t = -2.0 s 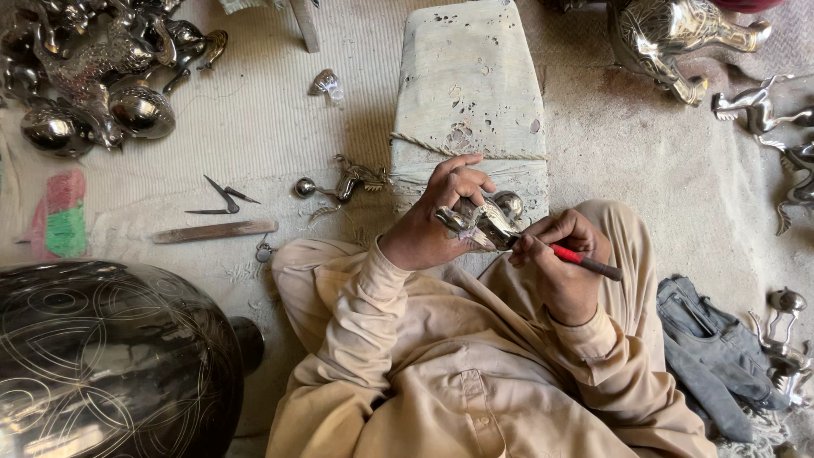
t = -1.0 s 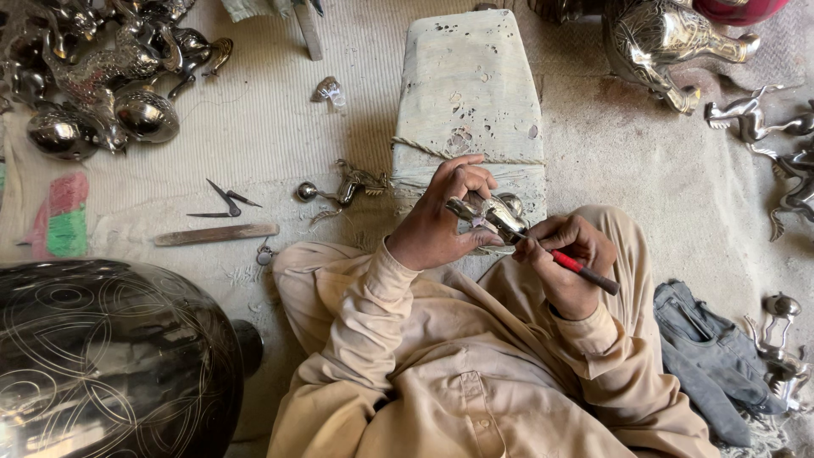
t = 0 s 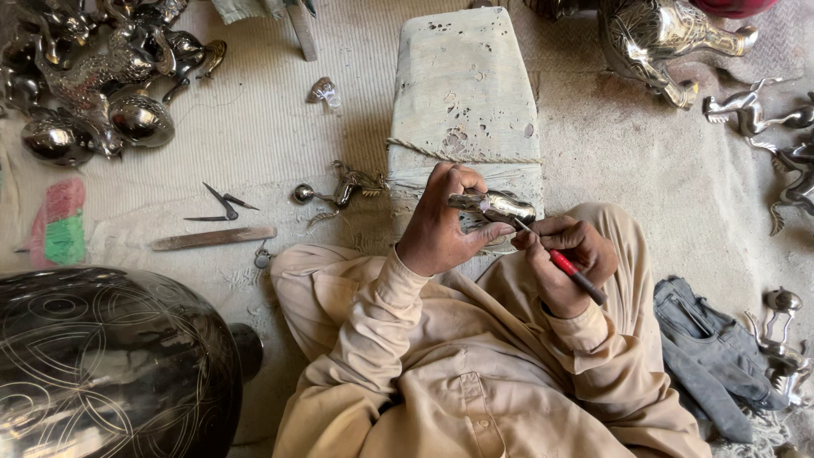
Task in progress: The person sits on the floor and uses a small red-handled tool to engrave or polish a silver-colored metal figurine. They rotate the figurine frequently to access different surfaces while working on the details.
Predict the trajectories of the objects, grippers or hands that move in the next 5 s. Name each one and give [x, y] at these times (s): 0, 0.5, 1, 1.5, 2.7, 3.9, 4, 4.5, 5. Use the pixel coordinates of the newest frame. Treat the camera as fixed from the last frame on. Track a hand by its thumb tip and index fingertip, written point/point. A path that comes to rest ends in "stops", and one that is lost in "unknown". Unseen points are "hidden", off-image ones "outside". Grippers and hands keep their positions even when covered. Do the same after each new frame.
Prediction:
silver horse figurine on a ball: [499, 207] [500, 212] [480, 211] [489, 213] [489, 213] [487, 213] [487, 212] [488, 204] [493, 204]
red-handled engraving tool: [563, 263] [572, 257] [552, 247] [542, 254] [550, 240] [550, 247] [550, 248] [564, 239] [545, 228]
left hand: [511, 235]/[480, 190] [498, 231]/[474, 201] [502, 256]/[469, 179] [511, 248]/[474, 181] [508, 252]/[476, 183] [511, 247]/[474, 183] [513, 245]/[474, 182] [507, 242]/[488, 165] [483, 224]/[486, 166]
right hand: [534, 235]/[549, 246] [541, 227]/[557, 236] [522, 235]/[527, 231] [514, 236]/[523, 235] [520, 231]/[532, 231] [521, 237]/[536, 242] [523, 237]/[536, 244] [539, 230]/[543, 224] [524, 223]/[527, 220]

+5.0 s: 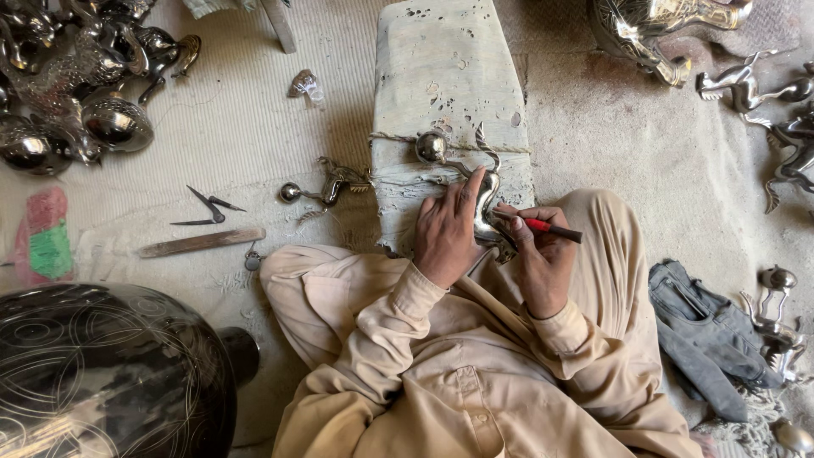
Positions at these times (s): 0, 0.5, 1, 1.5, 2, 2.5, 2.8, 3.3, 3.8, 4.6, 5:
right hand: [517, 221]/[520, 217] [514, 217]/[518, 215] [511, 222]/[517, 215] [512, 232]/[510, 223] [523, 243]/[522, 232] [516, 217]/[522, 214] [516, 219]/[520, 219] [514, 225]/[519, 222] [513, 228]/[519, 222] [512, 237]/[511, 228] [521, 243]/[521, 234]

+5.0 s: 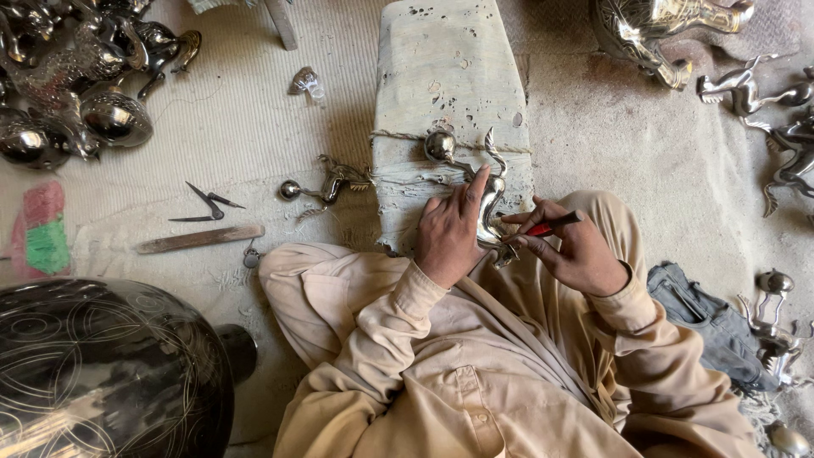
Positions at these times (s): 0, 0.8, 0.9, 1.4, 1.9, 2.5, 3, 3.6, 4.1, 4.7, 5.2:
silver horse figurine on a ball: [490, 202] [450, 192] [449, 197] [428, 212] [458, 195] [458, 197] [460, 198] [463, 200] [464, 201] [466, 202] [463, 195]
red-handled engraving tool: [539, 229] [587, 220] [587, 220] [585, 224] [531, 236] [507, 241] [506, 250] [509, 253] [512, 254] [517, 262] [518, 245]
left hand: [473, 221]/[482, 161] [509, 244]/[427, 166] [503, 252]/[426, 174] [388, 212]/[406, 170] [421, 181]/[443, 173] [433, 185]/[458, 178] [435, 186]/[459, 178] [438, 190]/[459, 183] [436, 191]/[459, 183] [435, 193]/[459, 184] [424, 171]/[454, 168]
right hand: [521, 242]/[522, 232] [580, 214]/[577, 213] [578, 215]/[575, 214] [567, 218]/[570, 217] [504, 231]/[510, 229] [488, 244]/[485, 233] [488, 239]/[490, 236] [498, 244]/[491, 234] [491, 241]/[498, 241] [495, 253]/[500, 252] [499, 232]/[503, 237]

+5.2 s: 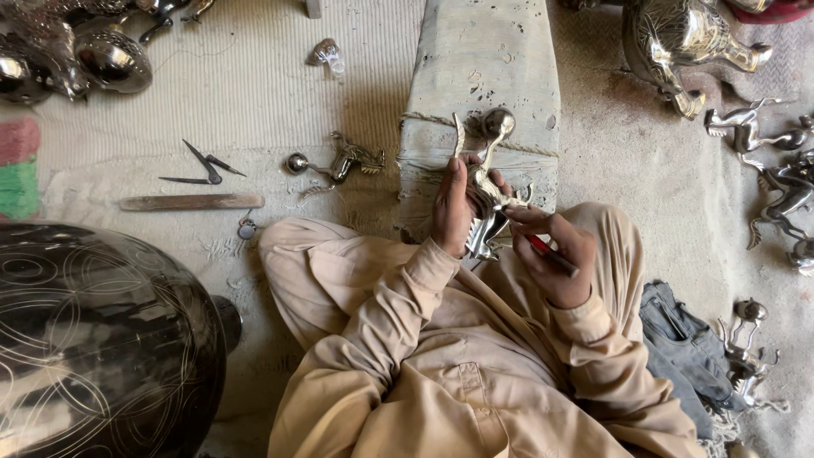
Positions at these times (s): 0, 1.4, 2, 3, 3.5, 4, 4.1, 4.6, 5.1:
silver horse figurine on a ball: [486, 192] [485, 192] [487, 193] [486, 194] [509, 243] [529, 199] [524, 201] [509, 212] [509, 212]
red-handled engraving tool: [542, 248] [531, 237] [528, 251] [530, 263] [625, 215] [646, 228] [624, 252] [550, 249] [542, 246]
left hand: [452, 162]/[481, 164] [452, 163]/[479, 165] [452, 166]/[481, 166] [451, 164]/[478, 164] [472, 186]/[535, 192] [462, 183]/[516, 179] [483, 179]/[492, 195] [496, 173]/[505, 184] [491, 176]/[497, 183]
right hand: [523, 233]/[529, 238] [507, 231]/[506, 221] [505, 237]/[512, 237] [507, 250]/[521, 258] [609, 176]/[617, 189] [641, 198]/[643, 207] [615, 220]/[616, 229] [527, 235]/[539, 236] [519, 223]/[533, 231]

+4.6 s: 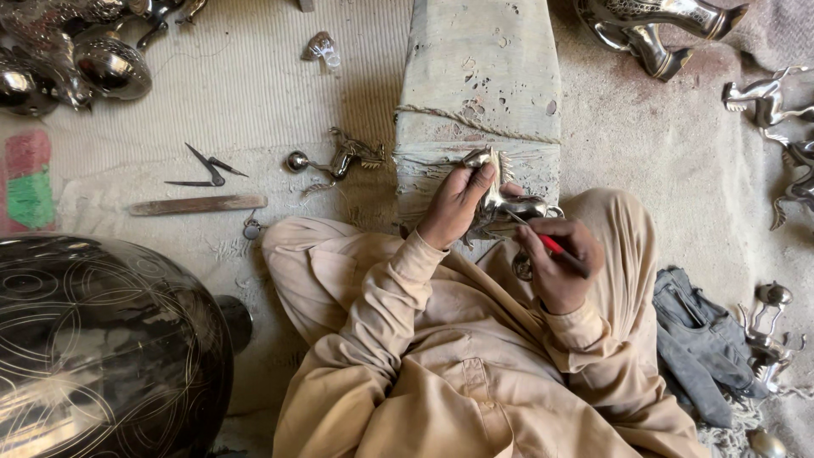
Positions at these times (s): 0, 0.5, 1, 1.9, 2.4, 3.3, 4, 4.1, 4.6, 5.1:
red-handled engraving tool: [549, 243] [541, 240] [539, 244] [535, 245] [530, 249] [524, 252] [532, 249] [531, 248] [526, 252] [524, 256]
left hand: [491, 167]/[502, 178] [487, 171]/[495, 177] [485, 171]/[494, 174] [478, 180]/[491, 178] stops
right hand: [526, 229]/[538, 229] [517, 217]/[531, 225] [512, 227]/[525, 233] [515, 220]/[524, 229] [510, 224]/[520, 237] [502, 241]/[509, 242] [513, 226]/[523, 232] [513, 227]/[523, 233] [503, 234]/[514, 239] [501, 246]/[514, 247]

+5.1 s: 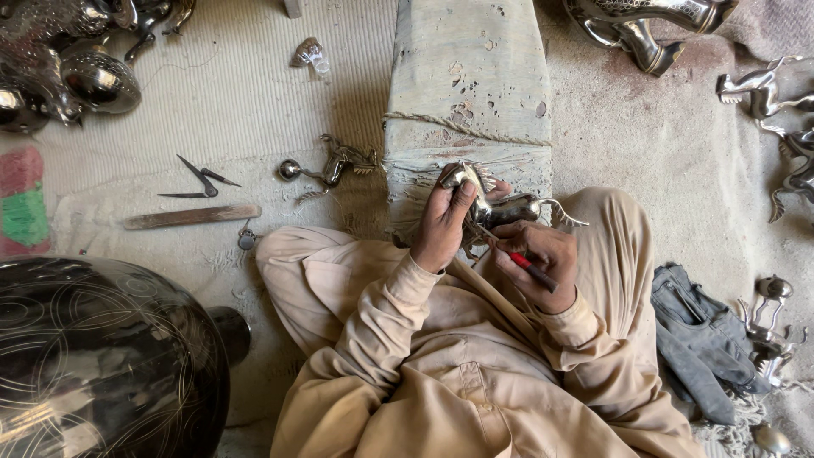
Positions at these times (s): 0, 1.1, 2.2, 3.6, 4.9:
silver horse figurine on a ball: [504, 207] [501, 206] [504, 206] [488, 195] [484, 192]
red-handled engraving tool: [519, 260] [534, 241] [536, 250] [565, 237] [536, 225]
left hand: [470, 182]/[486, 182] [470, 181]/[488, 179] [473, 181]/[491, 181] [450, 192]/[437, 171] [471, 212]/[463, 174]
right hand: [495, 250]/[509, 251] [514, 230]/[524, 236] [516, 255]/[524, 248] [535, 230]/[547, 229] [509, 205]/[524, 217]

